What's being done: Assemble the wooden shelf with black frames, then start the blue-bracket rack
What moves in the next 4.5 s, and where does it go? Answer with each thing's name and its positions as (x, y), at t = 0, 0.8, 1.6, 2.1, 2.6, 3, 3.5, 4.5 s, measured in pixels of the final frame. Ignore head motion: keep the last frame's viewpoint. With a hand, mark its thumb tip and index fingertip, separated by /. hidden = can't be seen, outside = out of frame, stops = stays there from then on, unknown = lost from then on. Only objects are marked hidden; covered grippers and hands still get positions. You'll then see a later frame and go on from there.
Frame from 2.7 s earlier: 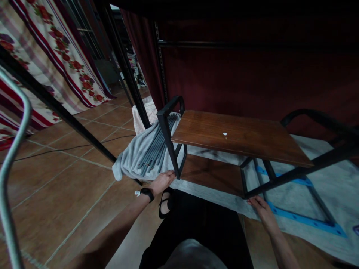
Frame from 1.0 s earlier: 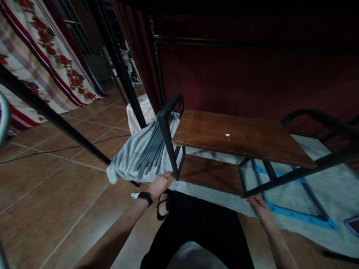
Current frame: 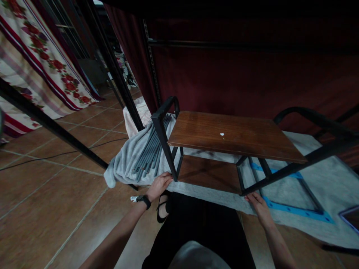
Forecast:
left hand: (173, 179)/(174, 182) (169, 180)/(174, 180) (168, 180)/(172, 180) (169, 181)/(173, 179) (168, 182)/(174, 179) (173, 179)/(174, 183) (174, 179)/(174, 180) (174, 167)/(172, 168)
right hand: (247, 194)/(247, 197) (247, 195)/(246, 196) (249, 196)/(248, 195) (250, 196)/(248, 195) (249, 196)/(248, 195) (247, 195)/(246, 195) (246, 193)/(246, 196) (246, 178)/(247, 179)

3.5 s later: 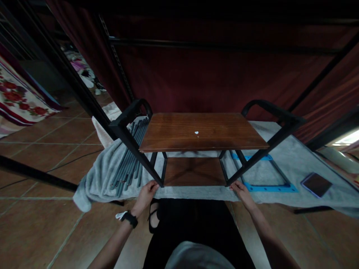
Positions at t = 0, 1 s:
left hand: (160, 185)/(159, 187) (157, 174)/(156, 175)
right hand: (230, 184)/(231, 187) (228, 170)/(229, 171)

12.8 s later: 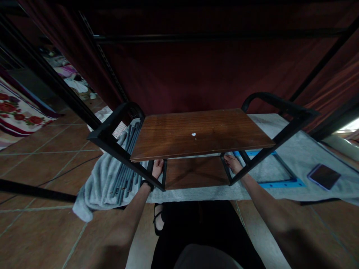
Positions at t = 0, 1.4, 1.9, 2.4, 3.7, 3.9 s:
left hand: (165, 160)/(163, 163) (165, 161)/(164, 163) (165, 162)/(164, 162) (166, 161)/(164, 164) (142, 149)/(141, 151) (135, 138)/(136, 139)
right hand: (223, 156)/(225, 159) (223, 157)/(225, 159) (223, 156)/(225, 158) (223, 157)/(226, 159) (241, 154)/(241, 152) (244, 147)/(245, 145)

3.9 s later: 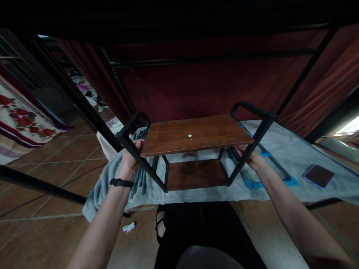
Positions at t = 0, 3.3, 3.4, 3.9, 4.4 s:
wooden shelf with black frames: (195, 144) hidden hidden hidden outside
left hand: (142, 141)/(143, 142) outside outside unknown

